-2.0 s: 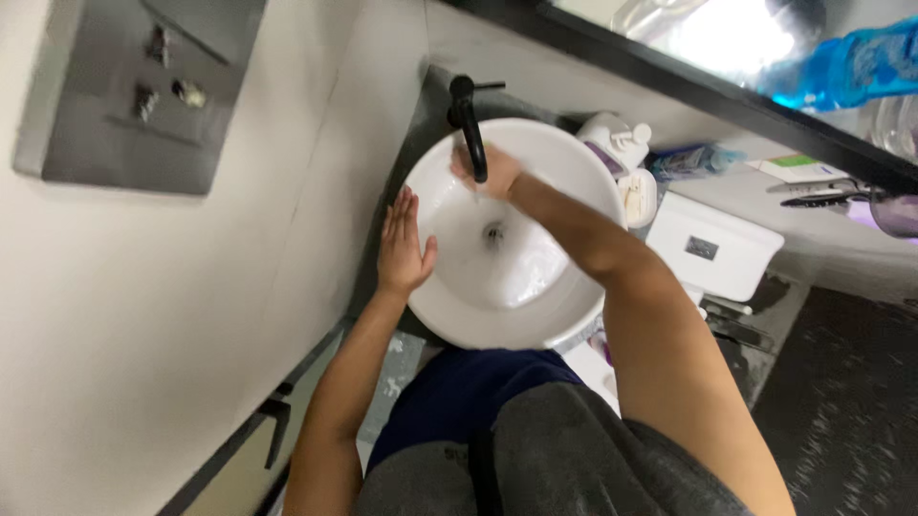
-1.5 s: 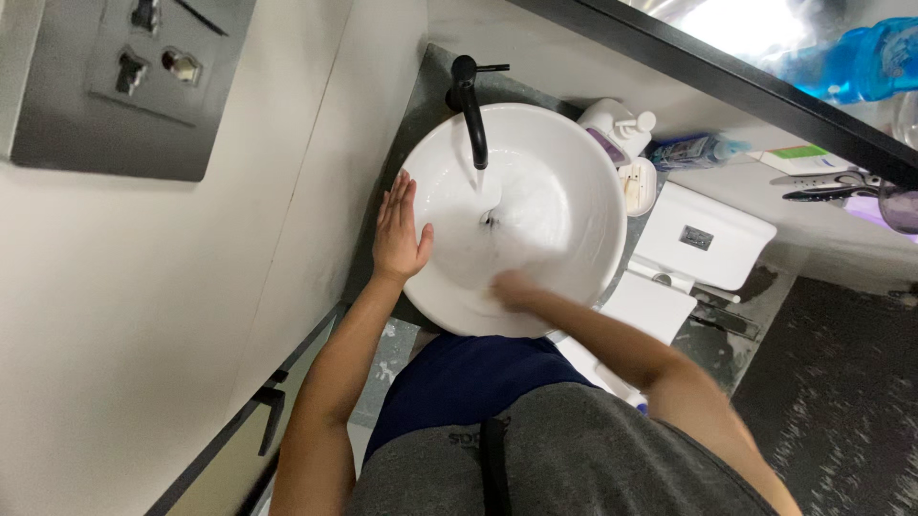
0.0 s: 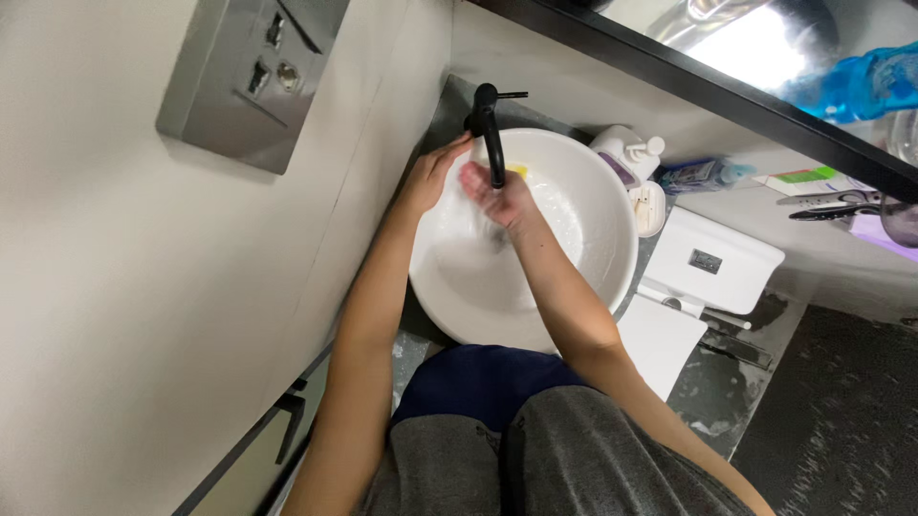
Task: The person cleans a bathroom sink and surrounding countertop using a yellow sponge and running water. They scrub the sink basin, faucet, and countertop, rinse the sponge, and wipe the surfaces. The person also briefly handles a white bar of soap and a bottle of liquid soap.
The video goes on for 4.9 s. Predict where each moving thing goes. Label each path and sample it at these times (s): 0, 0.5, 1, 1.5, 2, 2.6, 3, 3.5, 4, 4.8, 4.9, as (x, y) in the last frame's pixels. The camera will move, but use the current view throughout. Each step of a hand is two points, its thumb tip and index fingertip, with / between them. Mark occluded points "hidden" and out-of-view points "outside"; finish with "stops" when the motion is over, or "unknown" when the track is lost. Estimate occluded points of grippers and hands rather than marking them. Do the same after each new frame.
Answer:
yellow and green sponge: (516, 171) (516, 171) (516, 171) (516, 171) (516, 171) (516, 171) (516, 171) (516, 171) (516, 171) (489, 174) (485, 176)
left hand: (451, 149)/(470, 138) (419, 195)/(436, 177) (412, 235)/(422, 207) (417, 276)/(417, 244) (479, 330)/(469, 314) (500, 158)/(503, 161) (465, 173)/(474, 187) (479, 157)/(486, 155) (475, 174)/(478, 184) (495, 180)/(495, 165) (488, 177)/(485, 169)
right hand: (493, 167)/(471, 165) (477, 189)/(458, 195) (459, 214)/(445, 227) (467, 194)/(460, 202) (560, 319)/(561, 310) (529, 241)/(522, 251) (484, 163)/(477, 165) (538, 172)/(525, 163) (469, 160)/(468, 158) (516, 227)/(509, 221) (502, 206)/(490, 198)

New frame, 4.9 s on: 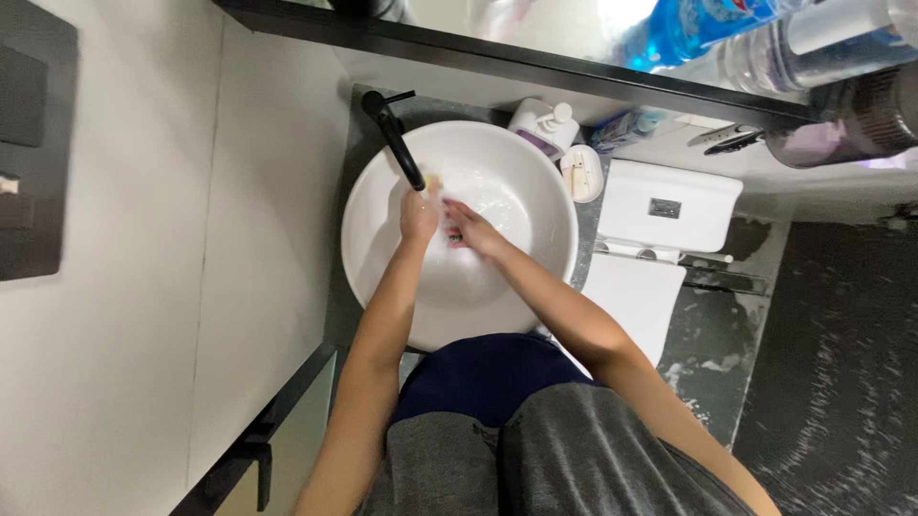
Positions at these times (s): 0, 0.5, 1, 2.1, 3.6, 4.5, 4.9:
yellow and green sponge: (432, 183) (415, 195) (414, 210) (426, 231) stops
blue liquid bottle: (627, 129) (627, 129) (627, 129) (627, 129) (675, 178) (900, 147) outside
left hand: (434, 184)/(430, 177) (417, 189)/(412, 179) (429, 218)/(399, 192) (429, 157)/(432, 156) (464, 266)/(450, 263) (534, 207)/(506, 194) (873, 155)/(902, 128)
right hand: (453, 209)/(443, 203) (415, 186)/(412, 176) (408, 180)/(406, 189) (519, 224)/(517, 222) (647, 177)/(670, 171) (866, 151)/(899, 137) (906, 157)/outside

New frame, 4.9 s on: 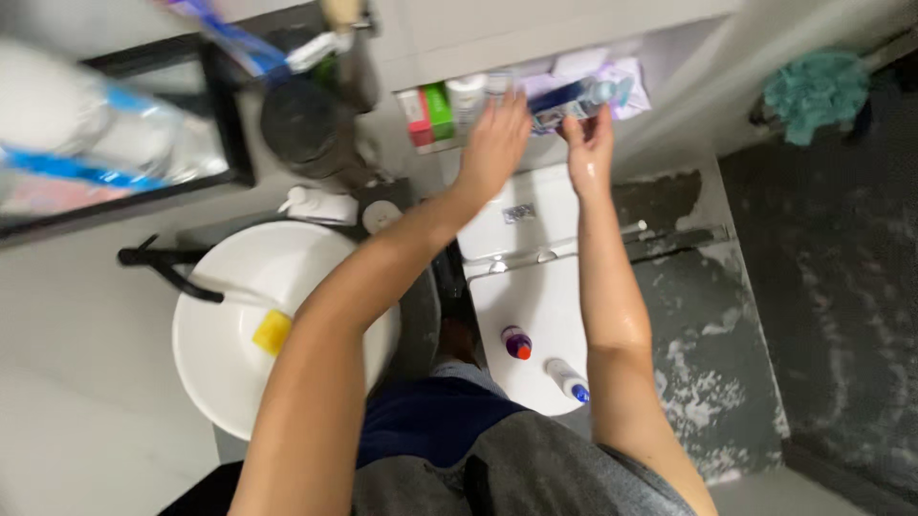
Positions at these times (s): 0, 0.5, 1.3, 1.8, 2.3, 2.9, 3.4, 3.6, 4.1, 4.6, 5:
yellow and green sponge: (273, 331) (273, 331) (273, 331) (273, 331) (273, 331) (273, 331) (273, 331) (267, 337) (277, 353) (255, 320) (237, 313)
blue liquid bottle: (577, 102) (602, 90) hidden hidden hidden hidden hidden hidden hidden hidden hidden
white lotion bottle: (499, 86) (499, 94) (498, 110) (492, 119) (492, 122) (505, 116) (520, 102) (533, 96) hidden hidden hidden
left hand: (517, 137)/(520, 108) (507, 100)/(519, 76) (499, 117)/(513, 98) (476, 131)/(473, 98) (483, 112)/(454, 85) (460, 166)/(457, 126) (305, 322)/(301, 308) (275, 346)/(269, 334) (255, 301)/(260, 302) (211, 389)/(206, 371) (168, 405)/(154, 383)
right hand: (570, 116)/(586, 97) (594, 113)/(618, 92) (509, 131)/(511, 95) (487, 142)/(501, 114) (491, 139)/(505, 112) (490, 147)/(518, 112) (487, 132)/(523, 104) (491, 125)/(527, 105) (466, 179)/(491, 164) (264, 330)/(263, 314) (240, 319)/(249, 317)

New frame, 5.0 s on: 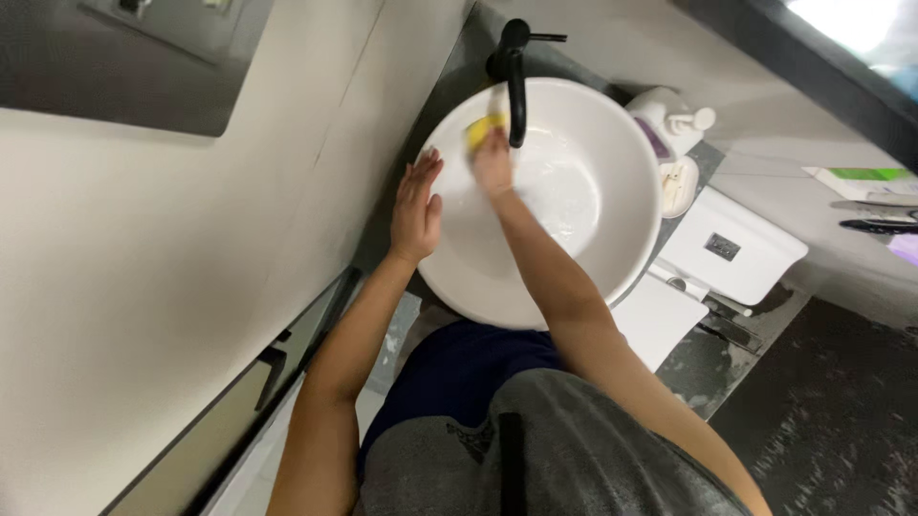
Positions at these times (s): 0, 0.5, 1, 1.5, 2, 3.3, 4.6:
yellow and green sponge: (482, 132) (593, 216) (478, 141) hidden hidden (740, 277) (711, 172)
white soap dish with soap bar: (677, 186) (677, 186) (677, 186) (677, 186) (677, 186) (693, 184) (521, 301)
left hand: (435, 197)/(438, 163) (447, 193)/(447, 159) (456, 192)/(455, 161) (457, 189)/(455, 157) (456, 188)/(453, 158) (696, 209)/(723, 162) (562, 319)/(527, 278)
right hand: (476, 139)/(474, 139) (579, 239)/(581, 225) (460, 160)/(475, 146) (503, 129)/(508, 121) (507, 119)/(501, 136) (724, 277)/(730, 270) (705, 184)/(700, 161)

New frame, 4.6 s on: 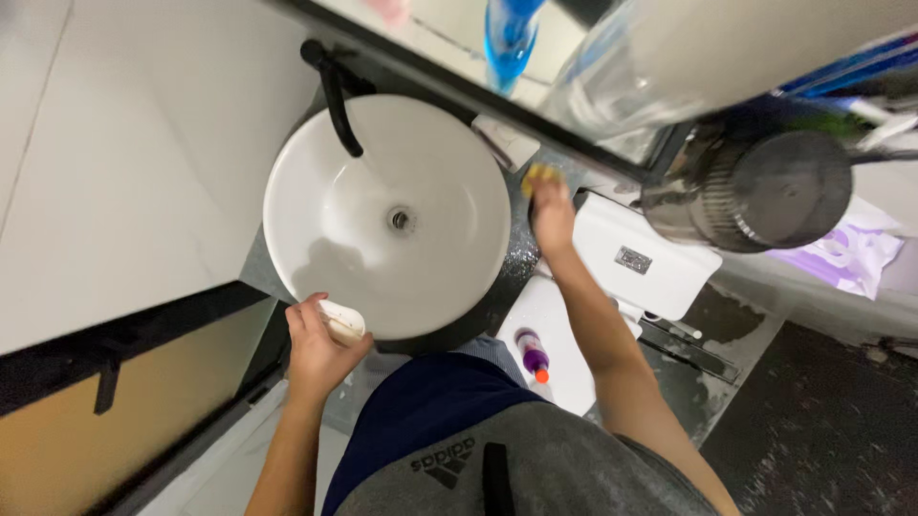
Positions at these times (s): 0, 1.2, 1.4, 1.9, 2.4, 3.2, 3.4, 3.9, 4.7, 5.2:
yellow and green sponge: (536, 178) (547, 152) (563, 153) (548, 147) (572, 169) (500, 193) (397, 190) (370, 170) (367, 184) (356, 197)
white soap dish with soap bar: (340, 321) (353, 325) (359, 327) (387, 318) (387, 316) (269, 326) (233, 339) (172, 365) (183, 369) (243, 346)
left hand: (366, 335)/(320, 291) (381, 338)/(335, 294) (384, 338)/(337, 291) (411, 331)/(368, 281) (410, 330)/(368, 280) (305, 340)/(258, 293) (272, 352)/(229, 300) (217, 381)/(179, 325) (225, 386)/(192, 328) (274, 364)/(241, 306)
right hand: (541, 192)/(529, 169) (549, 171)/(546, 157) (551, 161)/(550, 144) (531, 163)/(536, 147) (567, 176)/(572, 160) (514, 189)/(504, 189) (413, 172)/(389, 165) (363, 168)/(360, 159) (372, 147)/(361, 158) (345, 196)/(362, 199)

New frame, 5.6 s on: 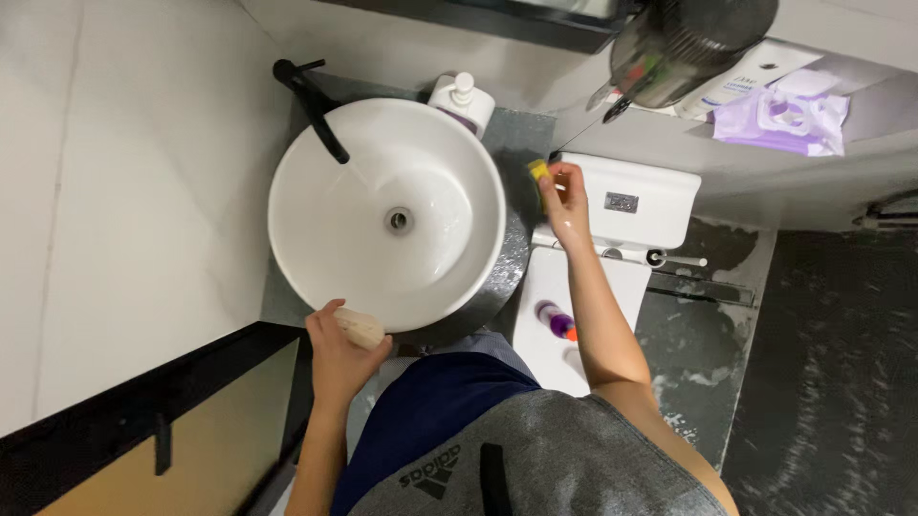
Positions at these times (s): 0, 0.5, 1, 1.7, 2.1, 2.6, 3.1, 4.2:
yellow and green sponge: (539, 173) (506, 124) (503, 142) (502, 136) (483, 110) (519, 138) (356, 171) hidden
white soap dish with soap bar: (359, 328) (381, 311) (382, 311) (356, 329) (355, 313) (369, 338) (340, 367) (332, 368)
left hand: (387, 339)/(339, 300) (409, 326)/(360, 288) (412, 324)/(360, 284) (386, 334)/(330, 302) (385, 326)/(331, 292) (400, 345)/(344, 314) (371, 369)/(314, 350) (361, 368)/(303, 348)
right hand: (536, 181)/(544, 167) (511, 139)/(505, 146) (500, 146)/(501, 138) (500, 152)/(499, 128) (496, 132)/(484, 117) (533, 132)/(529, 120) (362, 164)/(347, 143) (351, 154)/(355, 166)

